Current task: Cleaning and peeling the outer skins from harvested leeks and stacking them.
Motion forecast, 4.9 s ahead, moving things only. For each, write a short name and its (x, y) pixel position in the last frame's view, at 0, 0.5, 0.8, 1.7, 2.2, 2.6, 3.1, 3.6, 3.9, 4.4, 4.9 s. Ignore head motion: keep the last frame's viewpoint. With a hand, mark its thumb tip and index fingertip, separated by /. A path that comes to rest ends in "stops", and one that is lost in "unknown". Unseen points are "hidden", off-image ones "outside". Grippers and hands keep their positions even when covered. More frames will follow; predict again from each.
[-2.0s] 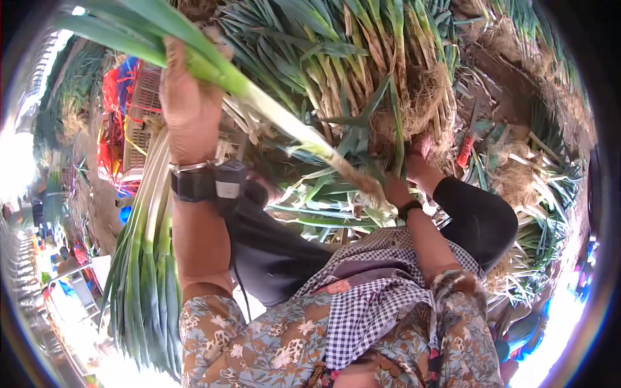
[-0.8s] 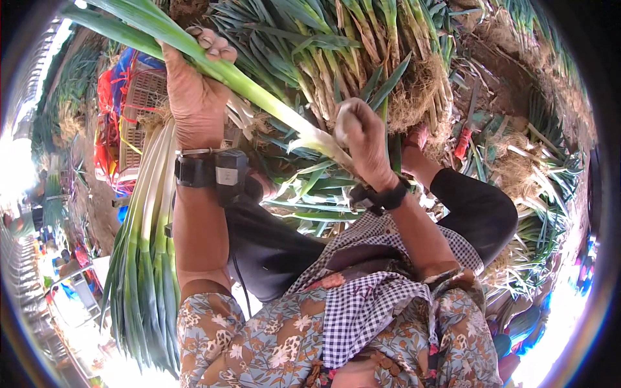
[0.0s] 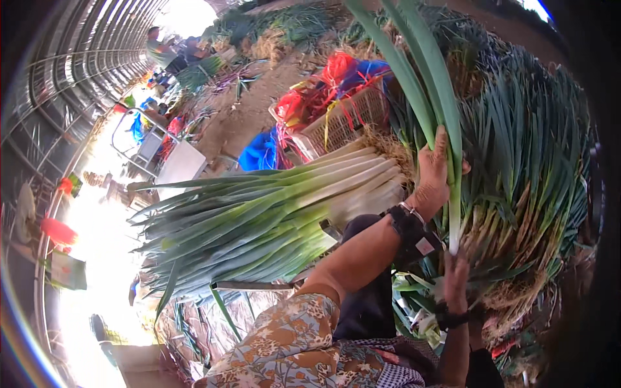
long leek with green leaves: (454, 189) (448, 192) (452, 144) (486, 183) (475, 176) (476, 155) (490, 164) (479, 165) (459, 154) (465, 168) (471, 170)
pale strip of leek skin: hidden hidden hidden (483, 249) (477, 328) (426, 367) hidden hidden hidden hidden hidden
left hand: (439, 126)/(451, 142) (433, 125)/(445, 137) (459, 145)/(469, 148) (483, 173)/(491, 178) (481, 171)/(485, 173) (479, 144)/(478, 157) (484, 144)/(500, 163) (467, 125)/(479, 126) (458, 118)/(465, 131) (467, 133)/(469, 137) (469, 124)/(480, 119)
right hand: (453, 258)/(456, 249) (433, 295)/(442, 282) (448, 255)/(453, 241) (505, 252)/(495, 239) (485, 326)/(480, 327) (437, 354)/(443, 347) (460, 258)/(473, 247) (461, 296)/(469, 295) (441, 315)/(453, 305) (438, 277)/(452, 274) (443, 293)/(454, 291)

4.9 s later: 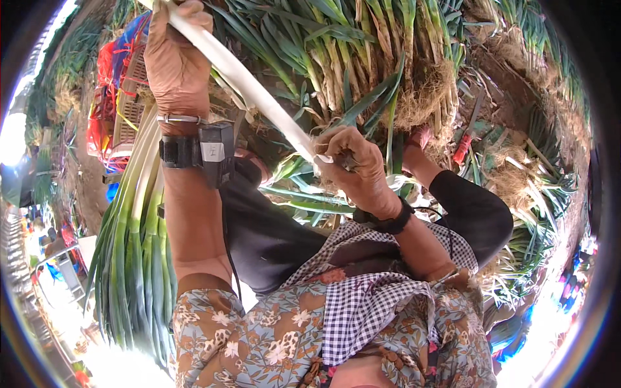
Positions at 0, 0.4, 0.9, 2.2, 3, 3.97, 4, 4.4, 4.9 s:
long leek with green leaves: (199, 37) (200, 39) (209, 37) (175, 30) (153, 78) (177, 82) (189, 76) (288, 39) (232, 41)
left hand: (160, 4)/outside (170, 7)/(177, 2) (174, 16)/(184, 11) (135, 37)/(160, 12) (112, 56)/(132, 53) (182, 74)/(186, 68) (194, 67)/(196, 60) (285, 19)/(302, 16) (188, 13)/(208, 6)
right hand: (320, 169)/(329, 160) (316, 183)/(319, 156) (303, 153)/(317, 142) (341, 144)/(335, 128) (399, 254)/(405, 252) (293, 199)/(297, 186) (297, 195)/(302, 181) (332, 179)/(333, 173) (329, 169)/(332, 159)

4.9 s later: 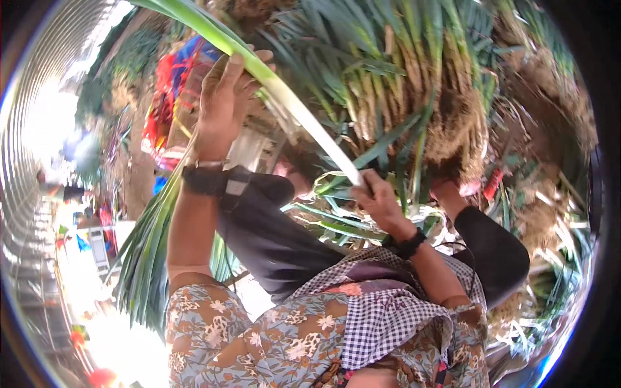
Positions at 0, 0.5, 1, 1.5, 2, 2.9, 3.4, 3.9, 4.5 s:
long leek with green leaves: (267, 78) (131, 160) (164, 222) (148, 200) (173, 201) (182, 188) (184, 177) hidden hidden
left hand: (230, 55)/(247, 49) (111, 179)/(112, 163) (163, 234)/(152, 210) (142, 220)/(136, 208) (164, 213)/(167, 216) (175, 205)/(175, 201) (170, 197)/(171, 192) (264, 109)/(271, 98) (363, 106)/(366, 110)
right hand: (348, 191)/(353, 182) (268, 170)/(259, 153) (239, 189)/(222, 176) (192, 130)/(187, 131) (206, 135)/(205, 131) (219, 124)/(212, 128) (219, 123)/(206, 125) (330, 161)/(326, 151) (410, 203)/(407, 195)

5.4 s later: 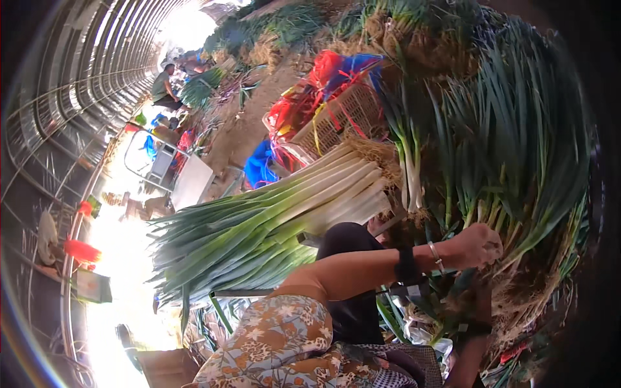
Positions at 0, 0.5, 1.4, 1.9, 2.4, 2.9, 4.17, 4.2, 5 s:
thick leek with broad leaves: hidden (504, 225) (481, 212) (485, 235) (506, 207) (517, 200) (490, 179) (487, 184) (476, 249)
outer leek leaf with dirty sheath: hidden hidden hidden hidden (488, 181) (482, 199) (434, 292) (432, 290) (459, 275)
left hand: (496, 255)/(494, 256) (482, 207)/(485, 210) (483, 189)/(488, 186) (491, 202)/(506, 215) (504, 226)/(506, 200) (507, 227)/(506, 217) (502, 168)/(501, 188) (500, 173)/(500, 193) (481, 233)/(477, 260)
right hand: (478, 280)/(480, 273) (455, 273)/(454, 276) (484, 225)/(481, 214) (427, 290)/(432, 290) (430, 303)/(433, 300) (447, 297)/(452, 294) (434, 299)/(431, 287) (443, 287)/(435, 277) (452, 282)/(456, 282)

